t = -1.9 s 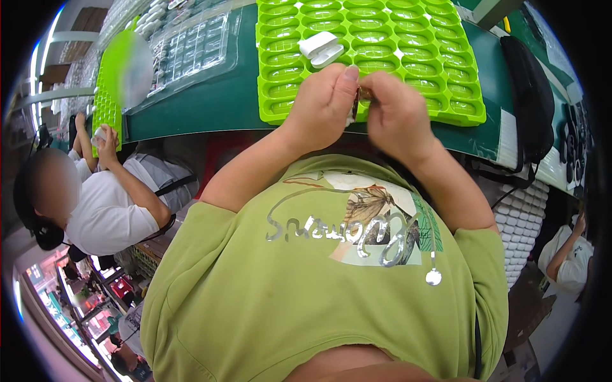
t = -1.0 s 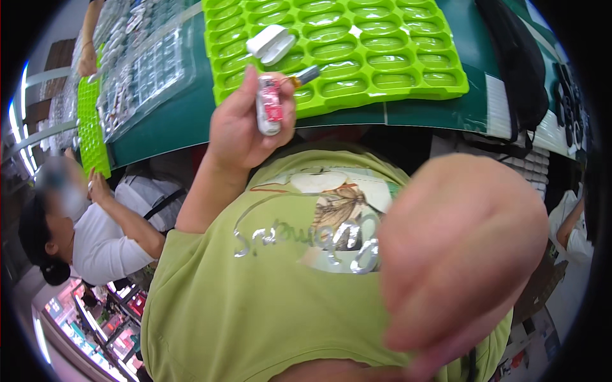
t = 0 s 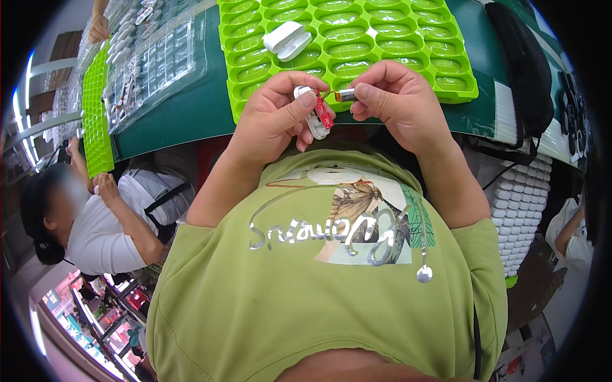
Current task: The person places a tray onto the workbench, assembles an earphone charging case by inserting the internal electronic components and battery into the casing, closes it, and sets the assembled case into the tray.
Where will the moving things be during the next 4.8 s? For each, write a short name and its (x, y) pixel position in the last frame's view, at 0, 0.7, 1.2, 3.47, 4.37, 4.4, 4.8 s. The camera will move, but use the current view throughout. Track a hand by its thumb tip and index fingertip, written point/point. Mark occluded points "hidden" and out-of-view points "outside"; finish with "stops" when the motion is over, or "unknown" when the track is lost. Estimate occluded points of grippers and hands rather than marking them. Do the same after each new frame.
white insert with red circuit board and battery: (317, 113) (313, 120) (326, 118) (330, 99) (329, 108) (328, 108) (335, 107)
left hand: (307, 92)/(321, 87) (315, 106)/(318, 94) (330, 122)/(348, 88) (327, 101)/(336, 88) (318, 111)/(337, 94) (317, 110)/(336, 94) (332, 110)/(339, 97)
right hand: (361, 87)/(356, 85) (352, 96)/(356, 94) (352, 98)/(356, 98) (355, 113)/(358, 100) (360, 116)/(353, 108) (360, 116)/(352, 109) (359, 122)/(350, 110)

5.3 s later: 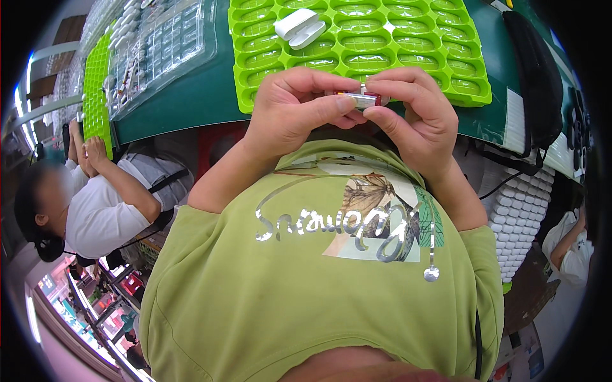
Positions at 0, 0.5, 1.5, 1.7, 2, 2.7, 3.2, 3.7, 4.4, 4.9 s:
white earphone charging case shell: (300, 29) (300, 29) (300, 29) (300, 29) (300, 29) (300, 29) (306, 30) (308, 18) (302, 56) (307, 24)
white insert with red circuit board and battery: (361, 98) (359, 97) (372, 117) (361, 93) (362, 98) (370, 98) (387, 7) outside (359, 8) (356, 2)
left hand: (345, 99)/(354, 84) (355, 109)/(359, 89) (358, 108)/(374, 114) (335, 82)/(365, 92) (335, 85)/(365, 91) (338, 88)/(356, 61) (276, 41)/(316, 10) (300, 41)/outside (289, 81)/(306, 35) (291, 64)/(312, 8)
right hand: (370, 115)/(373, 87) (372, 109)/(373, 86) (370, 93)/(365, 83) (364, 122)/(368, 62) (373, 113)/(384, 71) (362, 133)/(378, 60) (382, 35)/outside (344, 11)/outside (359, 23)/outside outside

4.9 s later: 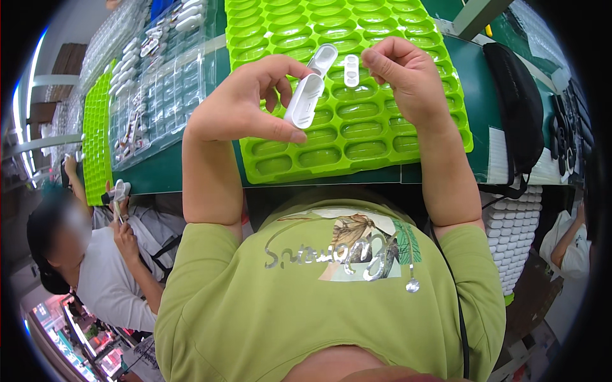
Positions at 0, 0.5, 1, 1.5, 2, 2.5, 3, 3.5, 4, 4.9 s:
white earphone charging case shell: (307, 96) (330, 97) (330, 99) (335, 89) (337, 88) (338, 91) (338, 93) (340, 83) (304, 59) (316, 117)
left hand: (295, 139)/(311, 78) (316, 143)/(331, 79) (309, 153)/(337, 84) (332, 119)/(333, 68) (338, 119)/(333, 61) (340, 122)/(335, 65) (345, 125)/(336, 66) (335, 119)/(334, 57) (310, 84)/(295, 34) (284, 139)/(332, 59)
right hand: (364, 55)/(371, 63) (351, 66)/(339, 61) (369, 57)/(349, 47) (351, 76)/(337, 66) (356, 77)/(344, 73) (351, 83)/(343, 74) (347, 84)/(339, 75) (361, 71)/(346, 66) (375, 62)/(378, 42) (378, 82)/(356, 32)

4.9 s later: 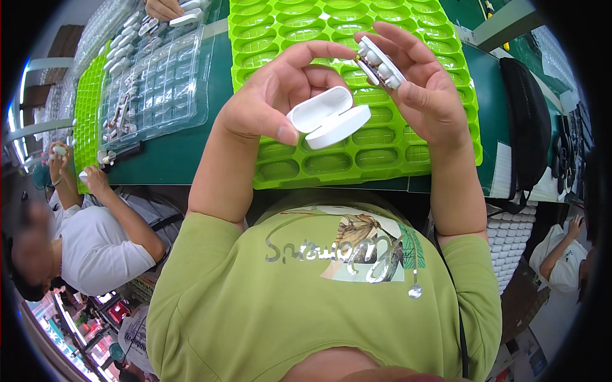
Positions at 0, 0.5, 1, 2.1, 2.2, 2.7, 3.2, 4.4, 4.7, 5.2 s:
white earphone charging case shell: (328, 117) (326, 106) (346, 88) (350, 83) (350, 82) (349, 86) (345, 84) (343, 87) (345, 86) (348, 97)
white insert with red circuit board and battery: (379, 63) (370, 76) (383, 68) (363, 82) (363, 82) (361, 87) (357, 84) (357, 88) (357, 87) (362, 97)
left hand: (292, 141)/(348, 52) (290, 136)/(350, 70) (346, 122)/(354, 56) (354, 114)/(354, 51) (353, 114)/(354, 52) (348, 112)/(353, 59) (347, 111)/(352, 58) (351, 120)/(348, 62) (355, 122)/(352, 62) (346, 129)/(354, 72)
right hand: (399, 86)/(378, 27) (382, 100)/(364, 38) (378, 103)/(383, 36) (361, 121)/(362, 55) (365, 121)/(363, 56) (365, 117)/(361, 59) (363, 117)/(362, 59) (364, 122)/(362, 63) (362, 121)/(364, 60) (368, 124)/(371, 73)

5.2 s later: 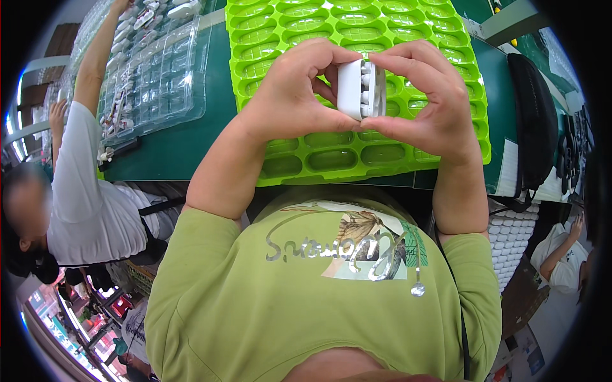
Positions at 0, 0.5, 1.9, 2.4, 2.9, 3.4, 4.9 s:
white earphone charging case shell: (353, 89) (351, 88) (354, 90) (350, 86) (354, 86) (355, 88) (370, 52)
left hand: (350, 121)/(359, 62) (353, 123)/(359, 61) (358, 127)/(360, 61) (355, 124)/(356, 58) (354, 123)/(357, 57) (357, 124)/(359, 56) (384, 44)/(353, 29)
right hand: (374, 118)/(378, 63) (373, 117)/(375, 62) (374, 120)/(377, 58) (365, 122)/(369, 62) (365, 121)/(365, 60) (369, 121)/(367, 61) (380, 74)/(396, 38)

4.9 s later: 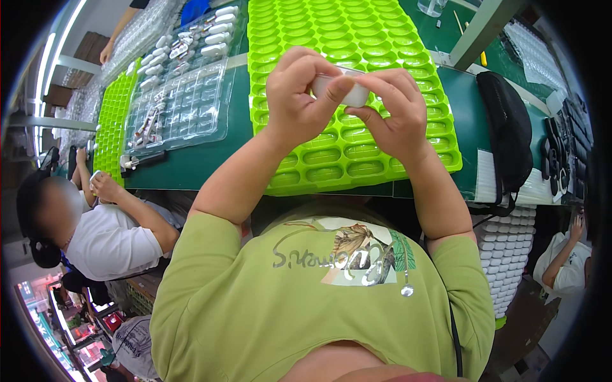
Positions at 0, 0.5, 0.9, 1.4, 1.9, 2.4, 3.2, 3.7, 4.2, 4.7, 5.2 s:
white earphone charging case shell: (344, 89) (417, 66) (431, 58) (405, 57) (378, 100) (379, 115) (348, 131) (345, 135) (353, 156) (271, 140) (281, 162)
white insert with red circuit board and battery: hidden hidden hidden hidden (377, 89) (378, 113) hidden hidden hidden hidden hidden
left hand: (353, 82)/(333, 74) (412, 20)/(407, 53) outside/(418, 42) outside/(386, 44) (377, 112)/(354, 80) (374, 133)/(354, 91) (345, 134)/(345, 118) (344, 138)/(339, 113) (349, 171)/(352, 130) (270, 145)/(260, 130) (273, 171)/(271, 156)
right hand: (354, 104)/(361, 77) (461, 39)/(427, 59) (478, 29)/(445, 55) (441, 20)/(428, 51) (406, 78)/(394, 98) (409, 102)/(402, 114) (358, 137)/(355, 125) (360, 147)/(355, 124) (366, 144)/(353, 143) (407, 139)/(399, 128) (393, 142)/(384, 137)

